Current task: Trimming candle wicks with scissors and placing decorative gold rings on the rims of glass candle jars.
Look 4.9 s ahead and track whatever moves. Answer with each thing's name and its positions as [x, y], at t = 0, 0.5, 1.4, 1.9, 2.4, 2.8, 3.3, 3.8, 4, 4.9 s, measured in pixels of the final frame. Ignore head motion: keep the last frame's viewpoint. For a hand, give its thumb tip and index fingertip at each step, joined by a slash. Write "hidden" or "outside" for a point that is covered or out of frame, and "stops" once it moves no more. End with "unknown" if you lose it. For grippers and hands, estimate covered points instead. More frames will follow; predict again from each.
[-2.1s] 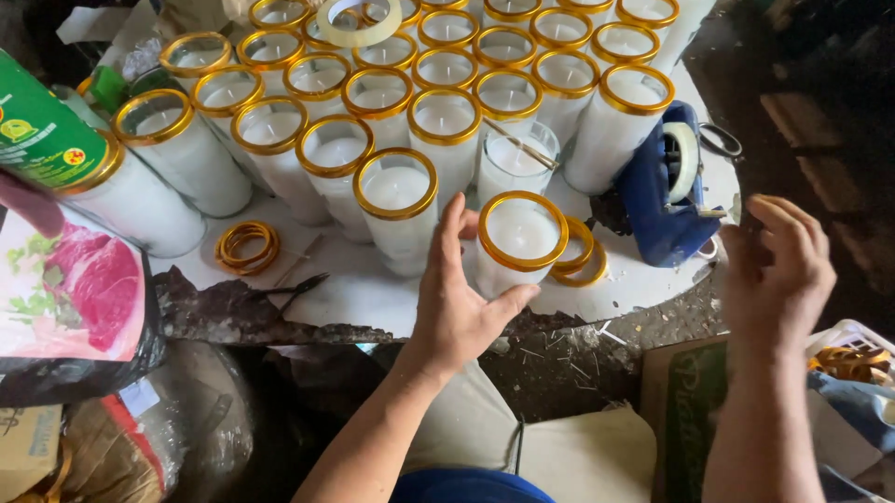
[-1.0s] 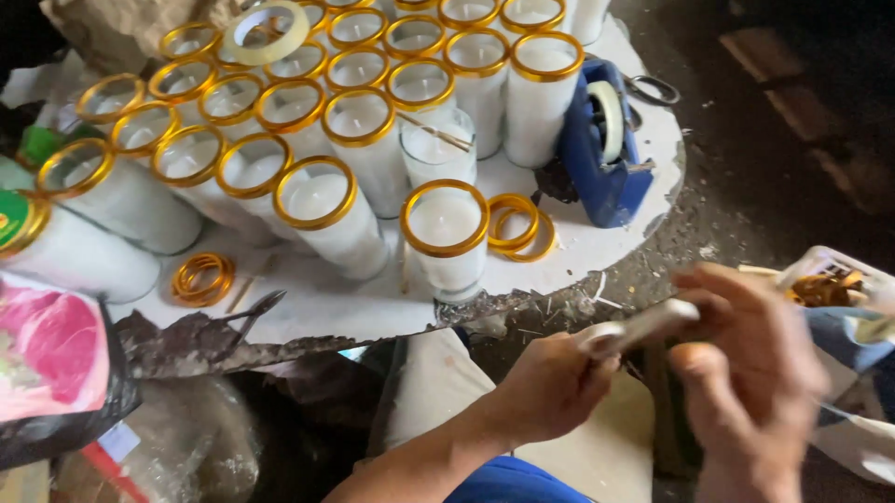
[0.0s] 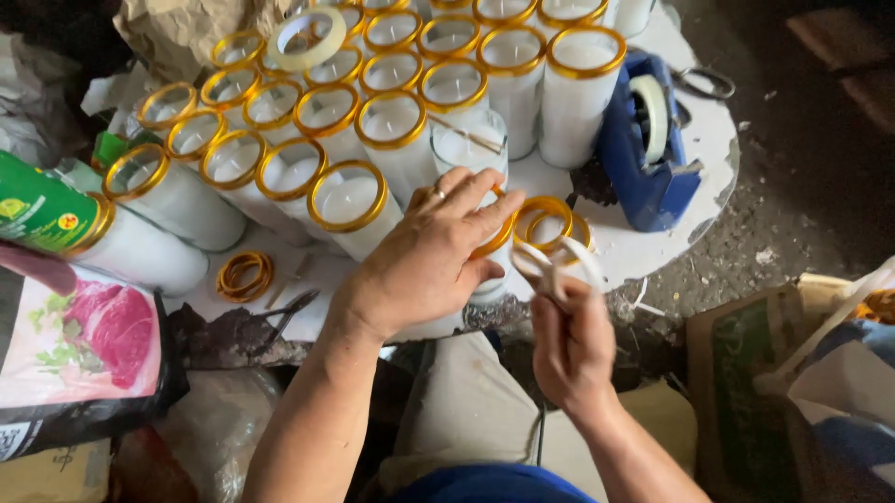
glass candle jar with gold rim: [487, 245] [484, 244] [482, 241] [470, 243] [472, 247] [468, 243] [473, 236] stops
white-handled scissors: [557, 282] [564, 272] [539, 281] [812, 192] [713, 151] [697, 156] stops
left hand: [500, 275]/[528, 200] [492, 270]/[522, 198] [487, 266]/[517, 199] [502, 289]/[459, 176] [479, 281]/[440, 180] [464, 270]/[432, 191] [473, 260]/[440, 178] [485, 302]/[463, 267] [685, 319]/[685, 312] [714, 232]/[704, 242]
right hand: [555, 300]/[555, 321] [555, 295]/[551, 312] [547, 300]/[542, 287] [777, 195]/[772, 210] [739, 169]/[725, 141] [554, 252]/[560, 201] [497, 244]/[507, 190] [694, 155]/[699, 140] [676, 150]/[688, 126] [685, 199]/[684, 174]

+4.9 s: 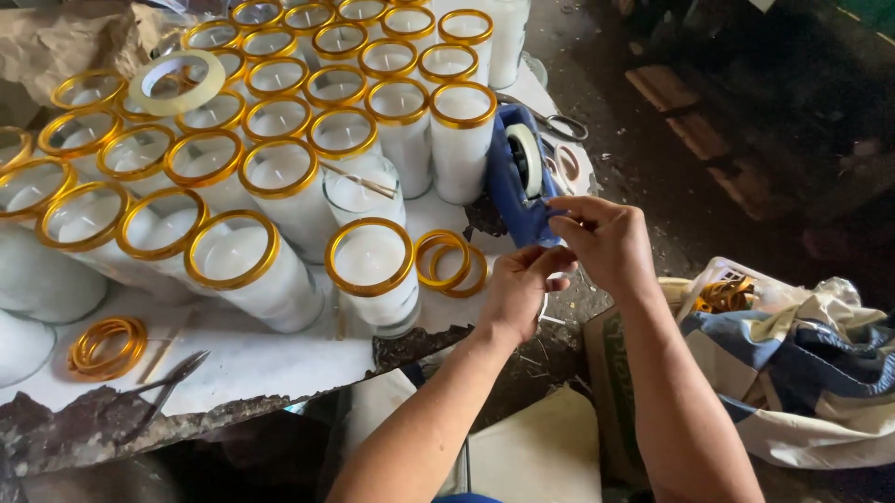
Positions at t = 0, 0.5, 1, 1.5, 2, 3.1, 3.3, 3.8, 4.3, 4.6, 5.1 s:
glass candle jar with gold rim: [376, 275] [376, 275] [376, 275] [376, 275] [379, 269] [400, 281] [398, 290] [394, 290] [378, 296] [359, 304] [352, 303]
left hand: [580, 249]/[574, 258] [524, 292]/[518, 263] [280, 310]/[279, 295] [307, 258]/[301, 237] [406, 269]/[329, 219] [419, 327]/[381, 212] [404, 339]/[401, 211] [417, 331]/[395, 235] [402, 330]/[391, 242] [370, 325]/[381, 253] [363, 325]/[372, 253]
right hand: [556, 223]/[552, 201] [536, 266]/[520, 237] [558, 350]/[565, 293] [547, 295]/[551, 256] [536, 325]/[542, 275] [490, 340]/[484, 333] [441, 256]/[439, 248] [454, 346]/[454, 341] [400, 300]/[389, 285] [458, 307]/[461, 315] [397, 322]/[394, 318]

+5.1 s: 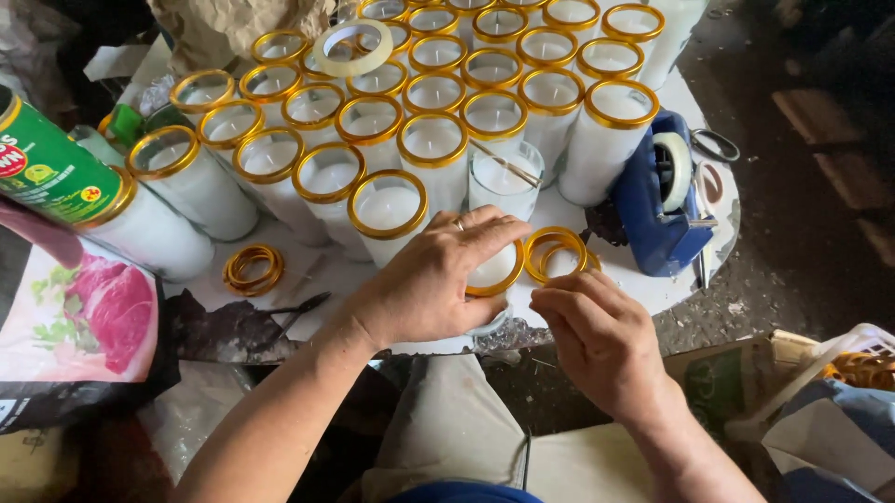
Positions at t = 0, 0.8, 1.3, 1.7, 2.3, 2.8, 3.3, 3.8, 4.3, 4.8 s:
glass candle jar with gold rim: [491, 277] [491, 278] [493, 280] [493, 281] [486, 263] [500, 259] [403, 320] [330, 265] stops
glass jar with white candle: [503, 179] [503, 179] [503, 179] [503, 179] [503, 179] [503, 179] [503, 179] [500, 238] [507, 256] [516, 254]
wooden wick-holder sticks: [505, 163] [505, 163] [505, 163] [505, 163] [505, 163] [505, 163] [505, 163] [503, 212] [507, 233] [517, 232]
left hand: [499, 300]/[530, 232] [494, 292]/[529, 233] [498, 295]/[528, 232] [497, 301]/[528, 238] [526, 313]/[458, 212] [530, 294]/[495, 206] [448, 354]/[381, 280] [400, 301]/[295, 287] [505, 308]/[466, 239] [533, 303]/[483, 240]
right hand: [538, 304]/[536, 300] [537, 306]/[531, 297] [515, 315]/[518, 295] [560, 293]/[553, 298] [558, 234]/[544, 213] [539, 247]/[533, 212] [503, 234]/[545, 151] [485, 268]/[536, 164] [776, 192]/[771, 179] [704, 192]/[700, 179]

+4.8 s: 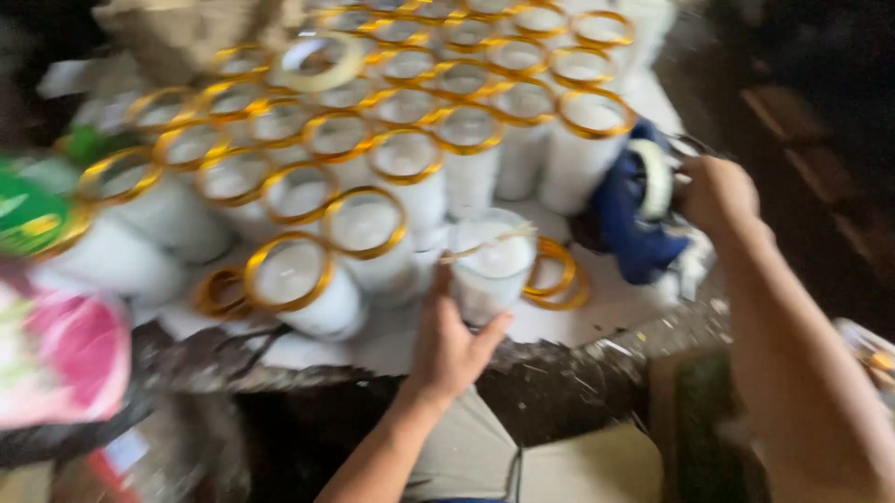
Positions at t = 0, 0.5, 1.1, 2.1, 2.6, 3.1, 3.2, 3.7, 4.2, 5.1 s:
white-handled scissors: [692, 224] [674, 349] [525, 443] [572, 271] [724, 207] [692, 234] [692, 247] stops
wooden wick-holder sticks: [489, 243] [472, 242] [472, 242] [479, 232] [496, 172] hidden hidden hidden hidden hidden
gold ring: [548, 268] [548, 268] [548, 268] [548, 268] [548, 268] [548, 268] [548, 268] [560, 250] [481, 250] [484, 250]
left hand: [509, 315]/[456, 252] [590, 438]/[567, 365] [479, 416]/[484, 440] [438, 265]/[448, 246] [482, 160]/[454, 111] [489, 308]/[426, 243] [495, 303]/[435, 232] [512, 314]/[440, 252] [507, 300]/[438, 208] [509, 305]/[450, 216]
right hand: [678, 195]/[674, 182] [642, 370]/[643, 338] [535, 468]/[504, 417] [602, 320]/[579, 266] [743, 242]/[741, 228] [692, 242]/[667, 235] [589, 283]/[574, 284] [549, 284]/[544, 265] [509, 277]/[486, 265] [501, 278]/[483, 271]

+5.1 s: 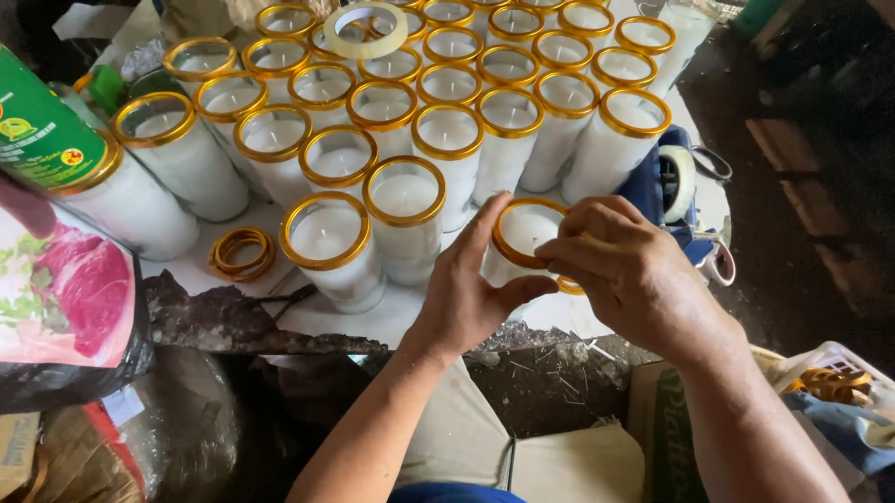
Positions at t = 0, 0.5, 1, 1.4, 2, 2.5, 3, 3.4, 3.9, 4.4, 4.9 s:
left hand: [551, 288]/[501, 196] [550, 297]/[512, 208] [567, 283]/[514, 210] [567, 288]/[520, 192] [630, 346]/[621, 320] [716, 275]/[727, 293] [694, 299]/[696, 304] [628, 328]/[618, 285] [453, 263]/[464, 262] [485, 225]/[481, 202] [573, 266]/[529, 187]
right hand: [553, 259]/[534, 251] [560, 270]/[545, 259] [554, 273]/[579, 210] [557, 270]/[577, 211] [705, 211]/[707, 203] outside [704, 262]/[697, 233] [632, 319]/[626, 282] [685, 408]/[699, 365] [696, 360]/[713, 342] [676, 354]/[701, 316]

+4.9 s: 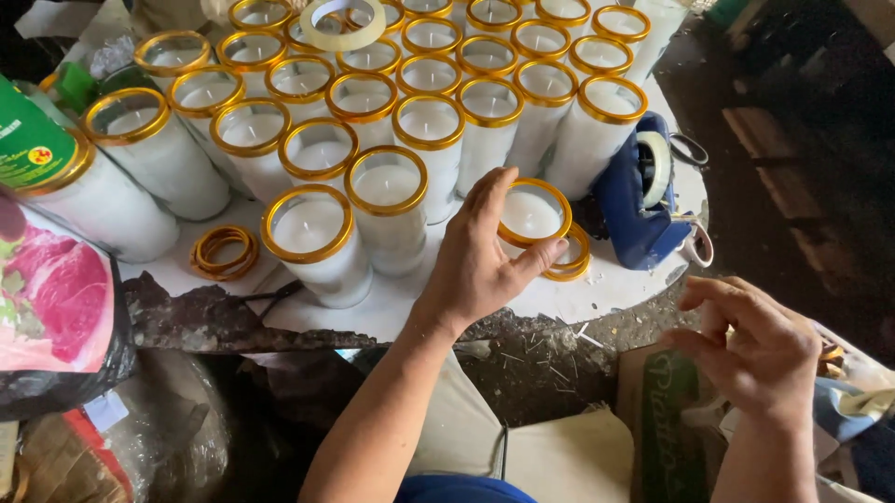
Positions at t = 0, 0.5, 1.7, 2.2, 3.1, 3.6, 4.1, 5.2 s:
glass jar with white candle: [527, 228] [520, 231] [515, 241] [521, 244] [513, 255] [512, 243] [515, 236] [523, 228]
gold ring: [533, 212] [527, 211] [519, 226] [525, 229] [517, 244] [518, 228] [521, 219] [531, 211]
left hand: [558, 244]/[513, 169] [548, 251]/[509, 150] [538, 273]/[533, 167] [526, 271]/[556, 202] [530, 323]/[539, 177] [560, 274]/[503, 192] [546, 276]/[507, 178] [559, 256]/[522, 173]
right hand: [660, 327]/[683, 288] [567, 198]/[555, 174] [577, 297]/[573, 279] [562, 248]/[552, 225] [561, 259]/[563, 185] [565, 215]/[556, 195] [577, 217]/[567, 200] [542, 234]/[564, 182]

